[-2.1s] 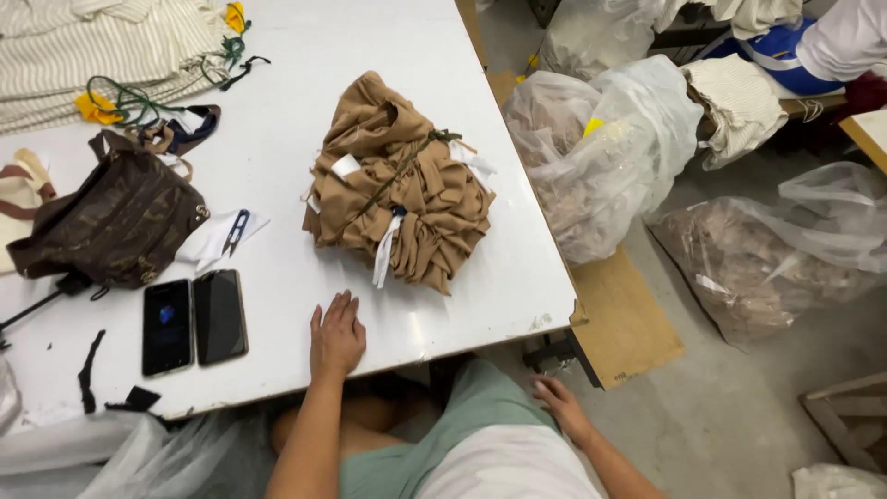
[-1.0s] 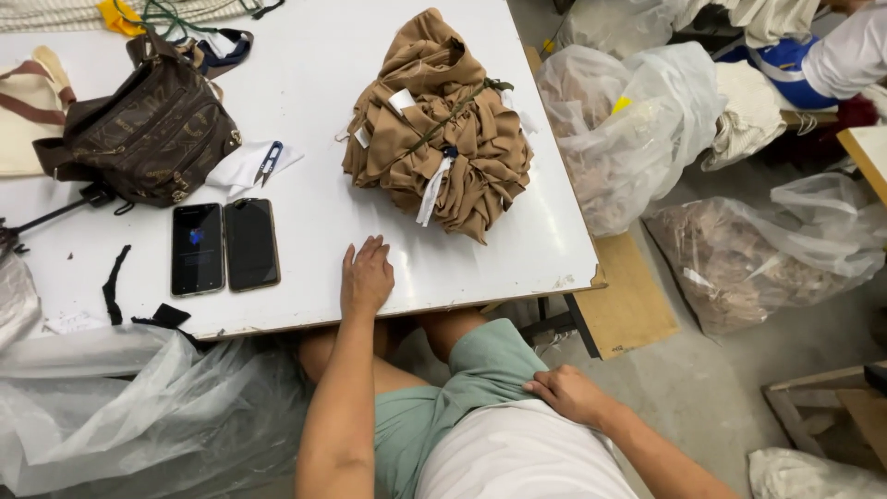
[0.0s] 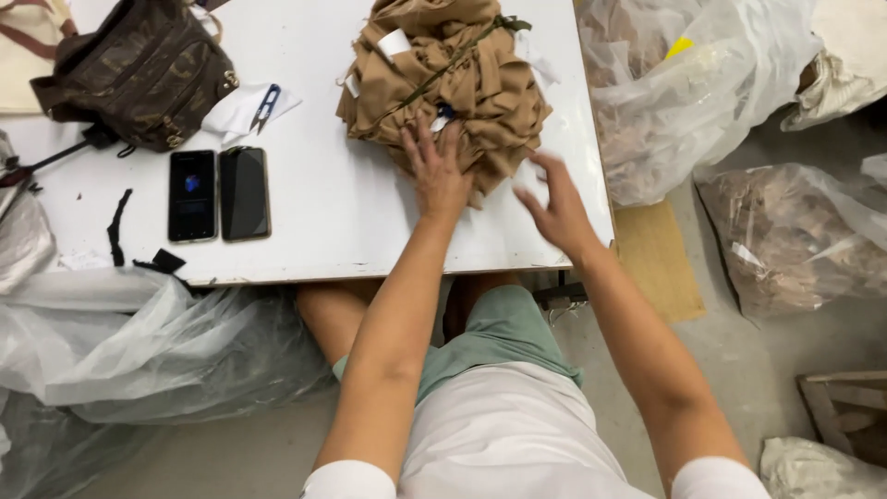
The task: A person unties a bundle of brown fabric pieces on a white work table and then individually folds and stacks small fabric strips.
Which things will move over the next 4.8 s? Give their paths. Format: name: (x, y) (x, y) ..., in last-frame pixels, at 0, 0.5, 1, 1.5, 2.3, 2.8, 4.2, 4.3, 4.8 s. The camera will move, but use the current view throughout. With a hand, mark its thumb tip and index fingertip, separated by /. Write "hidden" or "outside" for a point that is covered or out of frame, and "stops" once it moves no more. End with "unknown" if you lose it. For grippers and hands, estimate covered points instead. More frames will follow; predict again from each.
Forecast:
stack of brown fabric pieces: (443, 58) (445, 66) (475, 76) (479, 86) stops
bunch of small brown fabric strips: (455, 128) (416, 138) (412, 108) (405, 124) stops
blue thread snips: (265, 108) (265, 108) (265, 108) (265, 108) (265, 108) (273, 91) (282, 75) (292, 82) hidden
green fabric tie with white tag: (460, 53) (481, 57) (492, 75) (491, 88) (493, 104) (495, 105) (502, 114) (502, 120) (512, 133)
left hand: (482, 171)/(450, 117) (382, 156)/(398, 126) (481, 90)/(471, 80) (492, 109)/(494, 132) (500, 144)/(496, 150) (281, 94)/(275, 99) (267, 61)/(248, 48) (281, 56)/(256, 46) (512, 106)/(515, 104)
right hand: (513, 193)/(524, 161) (465, 175)/(471, 151) (520, 100)/(514, 92) (497, 89)/(498, 71) (484, 107)/(492, 110) (494, 97)/(495, 98) (497, 118)/(496, 123) (498, 124)/(497, 131) (500, 140)/(496, 144)

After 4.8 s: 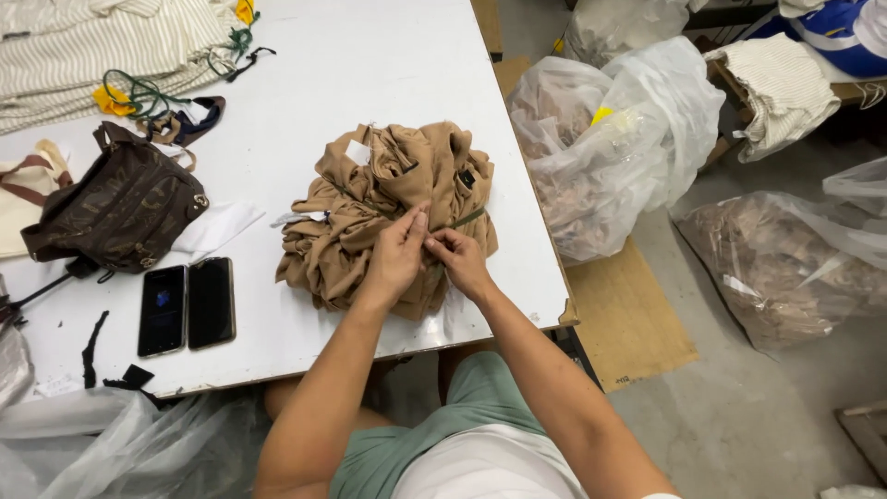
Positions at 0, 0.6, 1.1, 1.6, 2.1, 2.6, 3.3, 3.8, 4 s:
left hand: (417, 216)/(425, 211) (406, 225)/(407, 224) (412, 240)/(409, 243) (411, 242)/(408, 248) (414, 243)/(410, 245) (413, 233)/(413, 235) (419, 233)/(405, 238) stops
right hand: (423, 240)/(421, 244) (424, 236)/(421, 236) (428, 247)/(429, 247) (428, 249)/(428, 249) (428, 246)/(429, 249) (430, 250)/(428, 252) (424, 250)/(420, 246) (450, 246)/(437, 239) (470, 255)/(466, 240)

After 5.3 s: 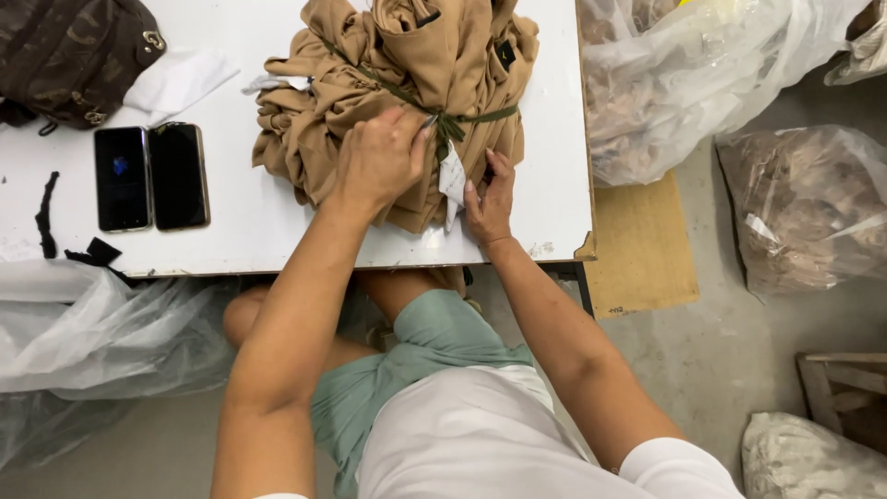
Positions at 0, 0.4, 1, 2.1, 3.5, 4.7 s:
blue thread snips: (428, 125) hidden hidden (449, 153) (439, 127) hidden
left hand: (429, 134)/(423, 132) (424, 122)/(421, 125) (423, 135)/(423, 131) (456, 166)/(440, 170) (441, 132)/(435, 107) (449, 145)/(440, 123)
right hand: (470, 185)/(491, 155) (472, 187)/(492, 155) (475, 189)/(494, 158) (497, 174)/(511, 149) (452, 153)/(458, 156) (454, 156)/(456, 151)

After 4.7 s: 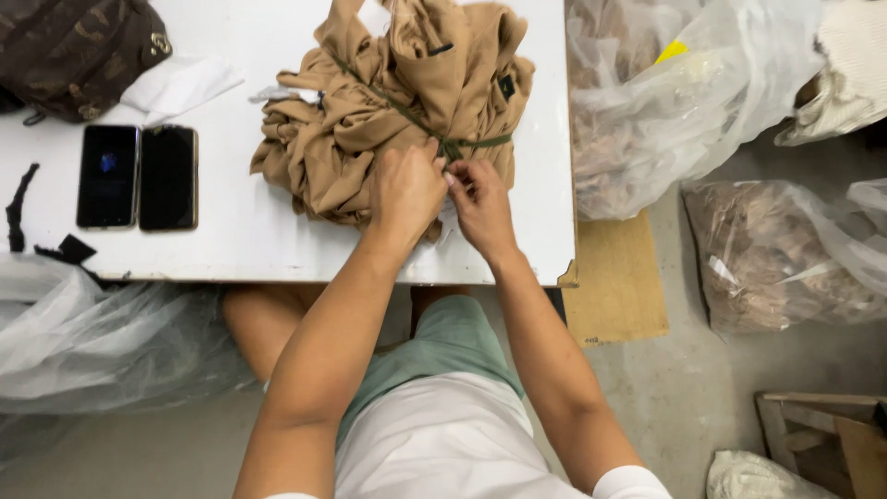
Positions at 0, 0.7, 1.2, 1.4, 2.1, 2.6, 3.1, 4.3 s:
blue thread snips: hidden hidden hidden hidden hidden hidden (434, 157) (423, 175)
right hand: (447, 176)/(449, 172) (448, 176)/(452, 173) (456, 171)/(458, 170) (452, 174)/(454, 173) (449, 169)/(452, 166) (447, 171)/(451, 165) (481, 197)/(486, 183) (479, 207)/(483, 192)

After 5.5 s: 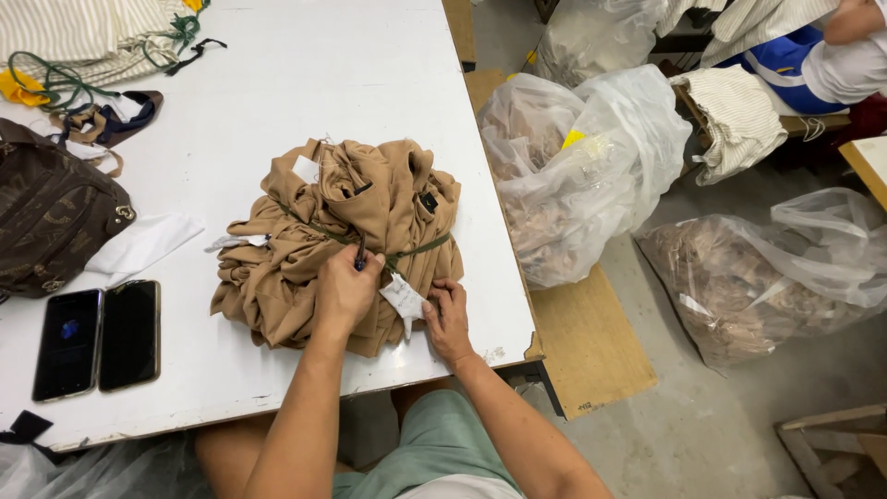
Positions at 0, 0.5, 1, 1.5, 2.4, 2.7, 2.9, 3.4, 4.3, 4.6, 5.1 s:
blue thread snips: (360, 256) (358, 270) (362, 252) (363, 246) (386, 274) (379, 255) (369, 261) (373, 252) (321, 272) (193, 310) (183, 318)
left hand: (378, 257)/(374, 268) (375, 260)/(370, 268) (374, 253)/(374, 260) (371, 251)/(372, 263) (391, 271)/(381, 271) (391, 250)/(372, 250) (383, 254)/(370, 257) (384, 252)/(366, 255) (334, 256)/(320, 251) (199, 297)/(186, 306) (206, 287)/(188, 283)
right hand: (425, 300)/(428, 296) (427, 300)/(429, 295) (424, 299)/(428, 295) (422, 300)/(427, 295) (421, 299)/(428, 295) (421, 300)/(428, 296) (421, 300)/(427, 297) (419, 299)/(427, 296) (422, 308)/(430, 283) (415, 304)/(431, 278) (408, 300)/(429, 274)

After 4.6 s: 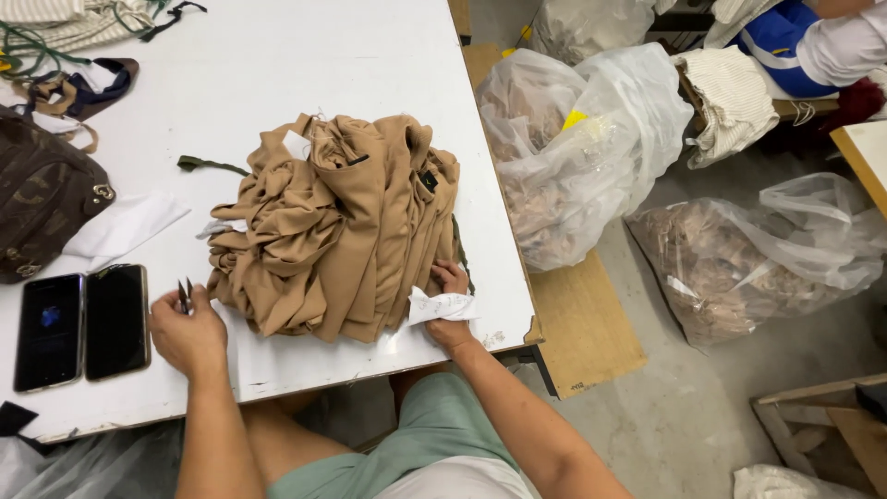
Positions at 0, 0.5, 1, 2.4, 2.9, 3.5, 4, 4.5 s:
stack of brown fabric pieces: (364, 219) (364, 219) (364, 219) (346, 211) (357, 197) (341, 179) (390, 135) (395, 150)
bunch of small brown fabric strips: (274, 252) (274, 252) (288, 263) (137, 312) stops
blue thread snips: (184, 299) (175, 310) (161, 324) hidden hidden hidden hidden hidden
green fabric tie with white tag: (460, 252) (460, 252) (460, 252) (460, 252) (460, 252) (461, 215) (494, 172) (502, 191)
left hand: (191, 287)/(177, 296) (197, 276)/(177, 272) (390, 244)/(341, 206) (407, 202)/(380, 137) (408, 134)/(376, 101) (411, 183)/(369, 137) (455, 128)/(423, 91) (433, 135)/(402, 95)
right hand: (417, 293)/(433, 266) (408, 288)/(431, 262) (423, 274)/(433, 242) (439, 266)/(461, 225) (430, 269)/(453, 227) (421, 248)/(443, 210) (456, 201)/(478, 172) (459, 221)/(483, 195)

